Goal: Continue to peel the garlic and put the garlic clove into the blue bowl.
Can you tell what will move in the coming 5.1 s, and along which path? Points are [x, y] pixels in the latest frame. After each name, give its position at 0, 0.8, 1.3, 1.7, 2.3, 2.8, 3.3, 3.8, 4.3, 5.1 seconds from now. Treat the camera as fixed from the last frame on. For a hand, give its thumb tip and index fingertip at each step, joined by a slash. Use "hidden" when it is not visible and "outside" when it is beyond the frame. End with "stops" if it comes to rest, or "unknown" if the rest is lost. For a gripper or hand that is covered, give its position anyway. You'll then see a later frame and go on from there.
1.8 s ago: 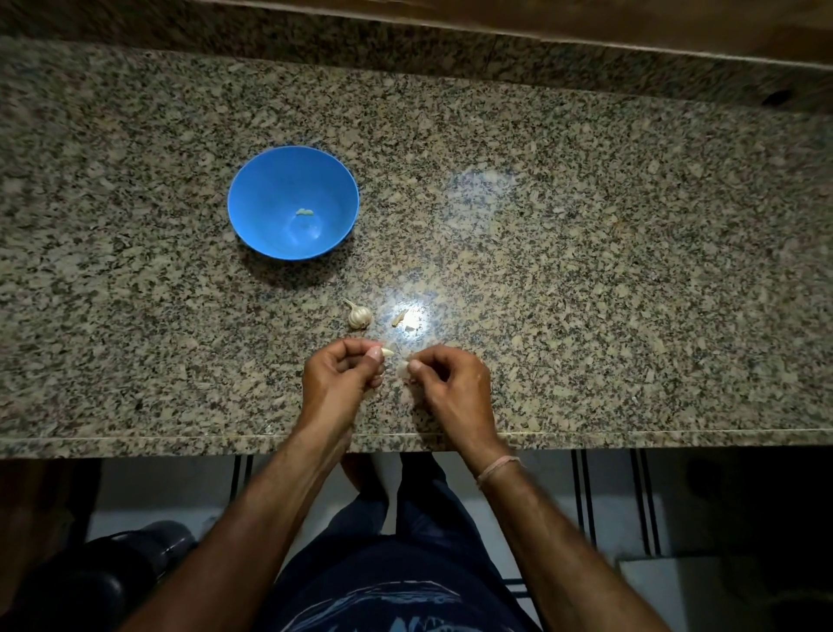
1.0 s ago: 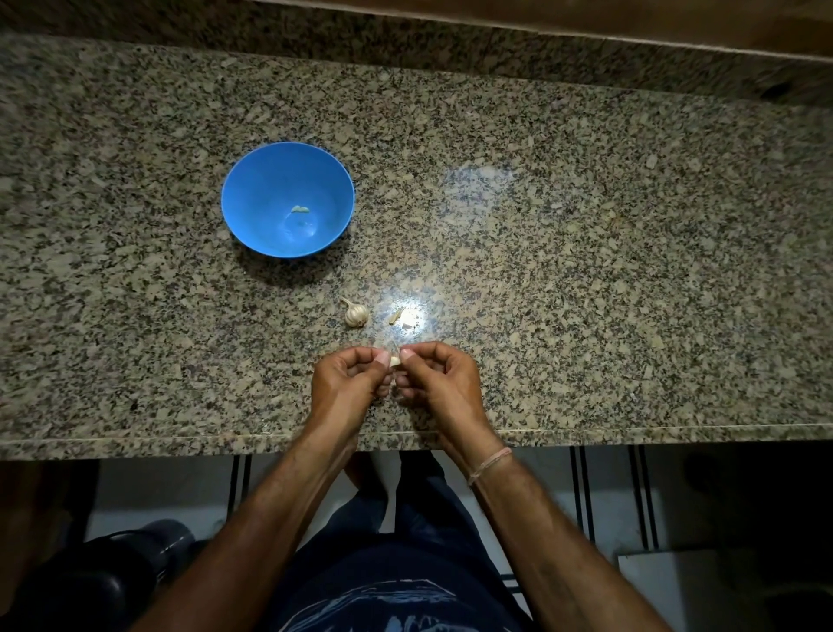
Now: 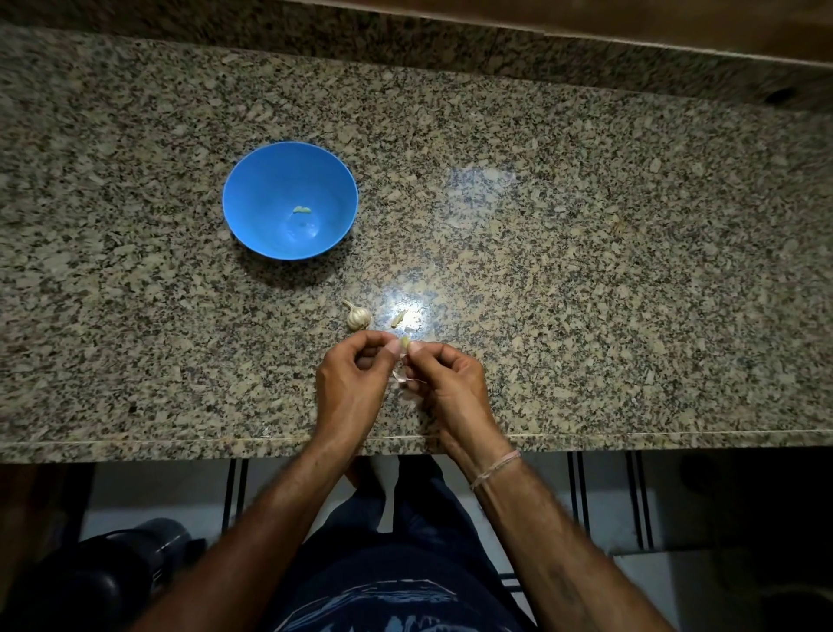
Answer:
garlic clove: [404, 345] [409, 354] [403, 352] [399, 351] [396, 351] [371, 348] [359, 356] [348, 363] [337, 371] [337, 371]
papery garlic skins: [402, 379] [402, 379] [402, 379] [402, 379] [402, 379] [402, 379] [402, 379] [400, 384] [399, 380] [262, 474]
left hand: [393, 343]/[395, 339] [375, 352]/[391, 347] [393, 351]/[389, 355] [393, 345]/[388, 349] [395, 354]/[390, 352] [369, 345]/[366, 353] [409, 391]/[400, 368] [382, 379]/[384, 390] [388, 380]/[387, 385] [257, 477]/[255, 491]
right hand: [409, 348]/[405, 353] [416, 353]/[408, 351] [410, 354]/[408, 349] [410, 352]/[405, 348] [411, 356]/[408, 347] [417, 358]/[412, 341] [441, 388]/[440, 352] [434, 361]/[421, 340] [419, 368]/[417, 371] [282, 463]/[285, 477]

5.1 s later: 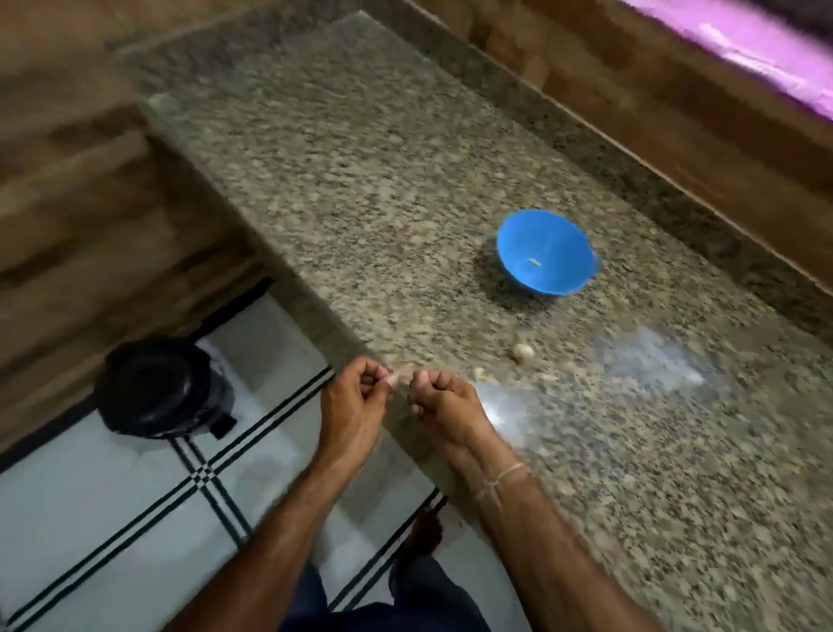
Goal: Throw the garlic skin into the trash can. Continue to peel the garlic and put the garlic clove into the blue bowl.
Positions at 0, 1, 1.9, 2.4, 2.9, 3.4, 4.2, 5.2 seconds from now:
garlic clove: [479, 373] [479, 373] [479, 373] [479, 373] [479, 373] [479, 373] [475, 369] [526, 278]
garlic clove: [536, 376] [536, 376] [536, 376] [536, 376] [536, 376] [536, 376] [536, 376] [556, 370]
papery garlic skins: [400, 377] outside hidden hidden hidden hidden hidden hidden
left hand: [392, 377]/[388, 382] outside [134, 387]/[128, 393] [134, 377]/[137, 388] [56, 369]/[60, 350] [301, 370]/[308, 339] [477, 365]/[474, 362] [509, 397]/[516, 374]
right hand: [411, 384]/[414, 390] [4, 397]/outside [158, 385]/[155, 390] [112, 364]/[109, 374] [64, 348]/[88, 341] [325, 375]/[337, 358] [513, 381]/[534, 355] [542, 385]/[542, 381]

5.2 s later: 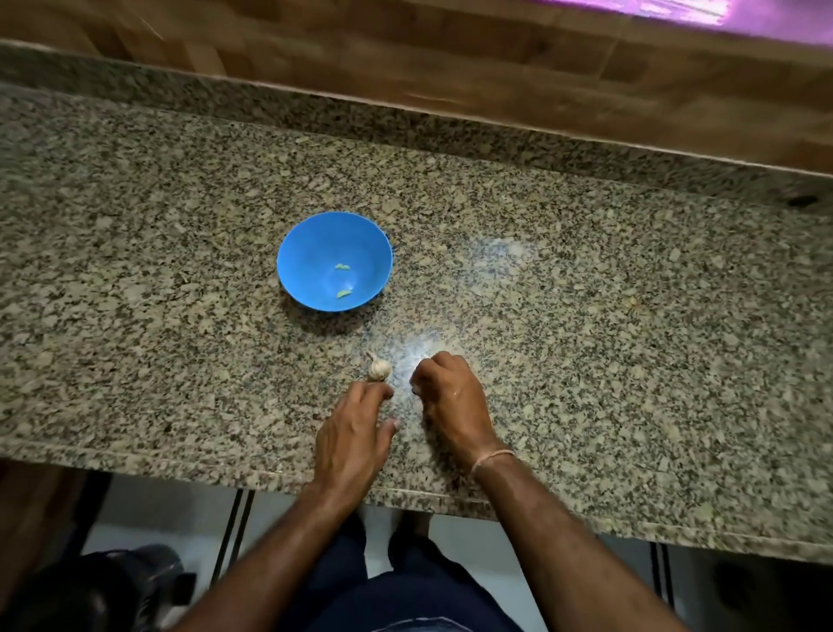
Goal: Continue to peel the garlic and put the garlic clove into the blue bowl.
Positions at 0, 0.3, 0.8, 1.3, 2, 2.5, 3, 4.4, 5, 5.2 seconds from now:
garlic clove: [426, 358] [405, 396] [416, 413] [414, 416] [412, 418] [411, 420] [416, 423] [416, 416] [419, 414] [412, 418]
left hand: [398, 421]/[391, 395] [403, 392]/[406, 398] [411, 411]/[411, 411] [409, 414]/[414, 419] [390, 419]/[386, 416] [406, 412]/[408, 419] [410, 409]/[411, 419] [416, 420]/[416, 430] [411, 401]/[412, 418] [404, 402]/[402, 416]
right hand: [421, 385]/[417, 383] [410, 399]/[408, 397] [428, 417]/[420, 409] [418, 418]/[420, 416] [420, 421]/[422, 430] [414, 420]/[418, 423] [423, 419]/[418, 425] [428, 407]/[434, 423] [420, 413]/[421, 436] [416, 417]/[413, 430]

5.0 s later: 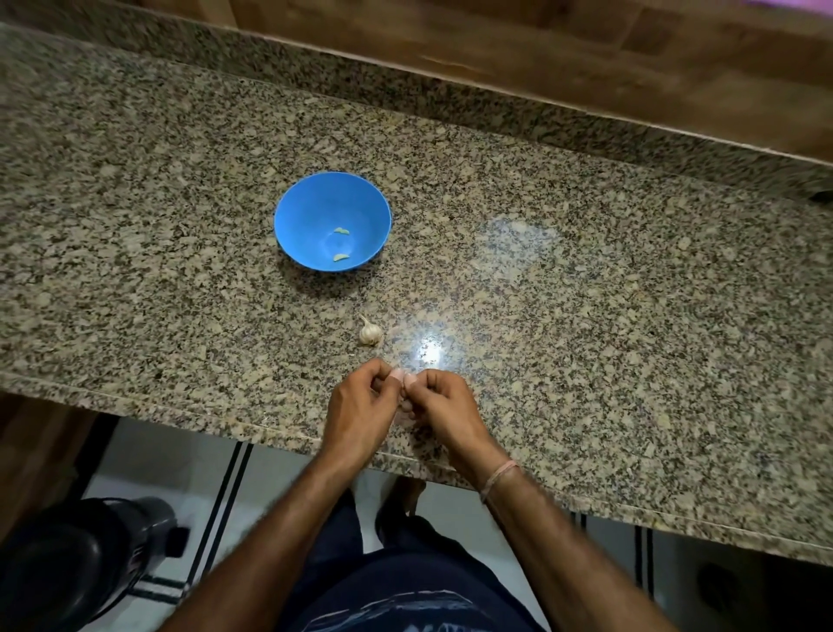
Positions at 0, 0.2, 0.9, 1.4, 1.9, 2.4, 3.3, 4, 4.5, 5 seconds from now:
left hand: [398, 365]/[398, 382] [390, 366]/[388, 380] [397, 379]/[399, 381] [397, 376]/[395, 379] [388, 374]/[396, 384] [393, 367]/[395, 376] [388, 368]/[393, 365] [380, 372]/[382, 367] [393, 367]/[393, 364] [389, 378]/[394, 384]
right hand: [406, 378]/[406, 401] [402, 381]/[397, 394] [406, 383]/[413, 399] [406, 379]/[412, 391] [415, 378]/[412, 388] [401, 378]/[403, 374] [405, 375]/[406, 371] [409, 370]/[408, 363] [397, 376]/[401, 368] [396, 384]/[399, 379]

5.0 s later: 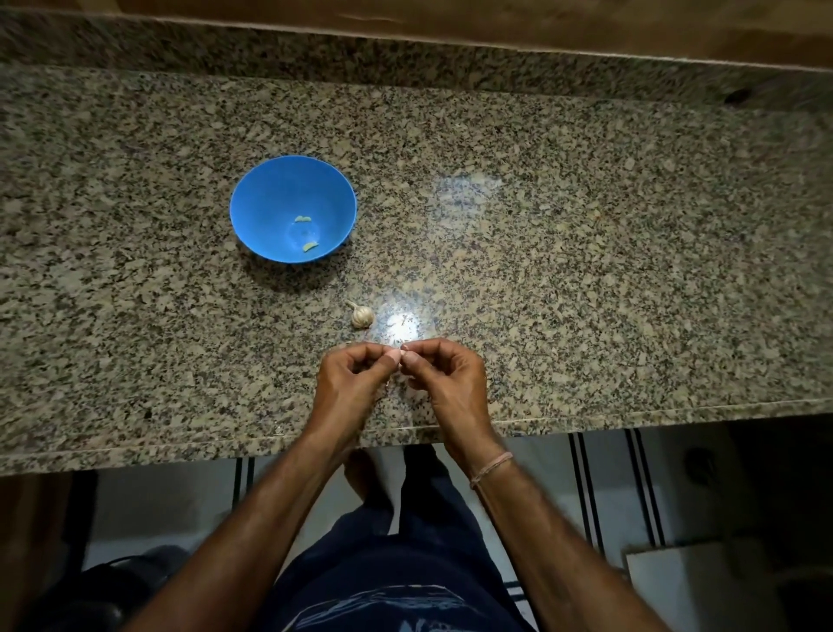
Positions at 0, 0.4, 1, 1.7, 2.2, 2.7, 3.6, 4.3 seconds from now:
left hand: [398, 352]/[403, 358] [400, 341]/[402, 348] [392, 348]/[396, 364] [393, 344]/[392, 342] [397, 346]/[397, 345] [394, 345]/[394, 341] [388, 342]/[399, 342] [399, 336]/[399, 360]
right hand: [406, 357]/[407, 352] [408, 345]/[406, 341] [415, 334]/[407, 349] [407, 346]/[405, 346] [404, 341]/[405, 349] [406, 343]/[406, 342] [407, 335]/[401, 336] [414, 335]/[413, 358]

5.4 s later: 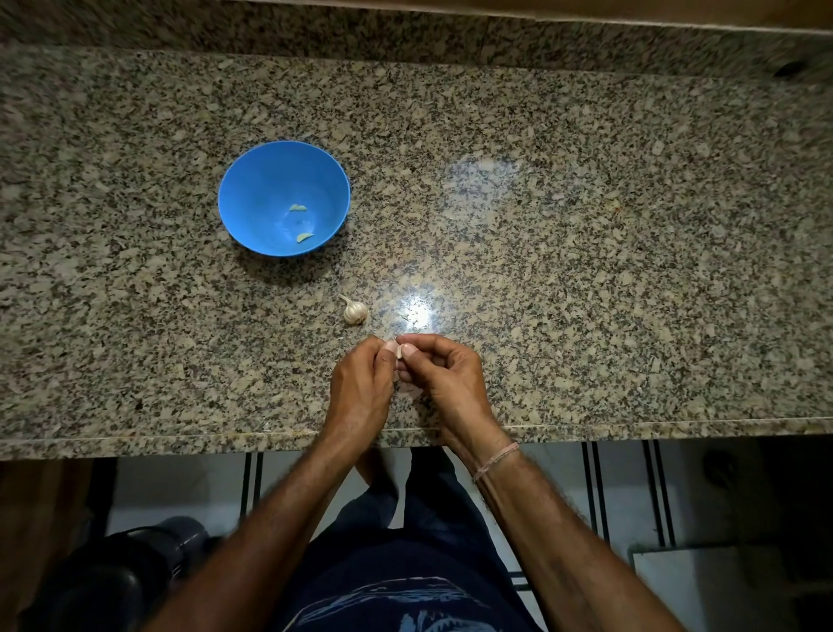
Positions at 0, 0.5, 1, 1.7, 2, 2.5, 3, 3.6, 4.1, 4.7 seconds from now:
garlic clove: [398, 351] [406, 350] [397, 344] [413, 346] [401, 347] [410, 337] [402, 337] [405, 336] [406, 336] [419, 332]
left hand: [389, 340]/[394, 366] [406, 350]/[402, 343] [382, 340]/[388, 339] [408, 344]/[408, 340] [399, 345]/[399, 346] [400, 338]/[403, 334] [395, 340]/[397, 338] [402, 338]/[402, 335] [400, 341]/[402, 340] [389, 339]/[394, 326]
right hand: [405, 352]/[402, 343] [410, 349]/[406, 342] [410, 358]/[401, 343] [413, 350]/[414, 343] [403, 353]/[407, 348] [413, 347]/[412, 339] [410, 341]/[409, 338] [413, 340]/[415, 333] [416, 336]/[412, 335] [429, 329]/[424, 332]

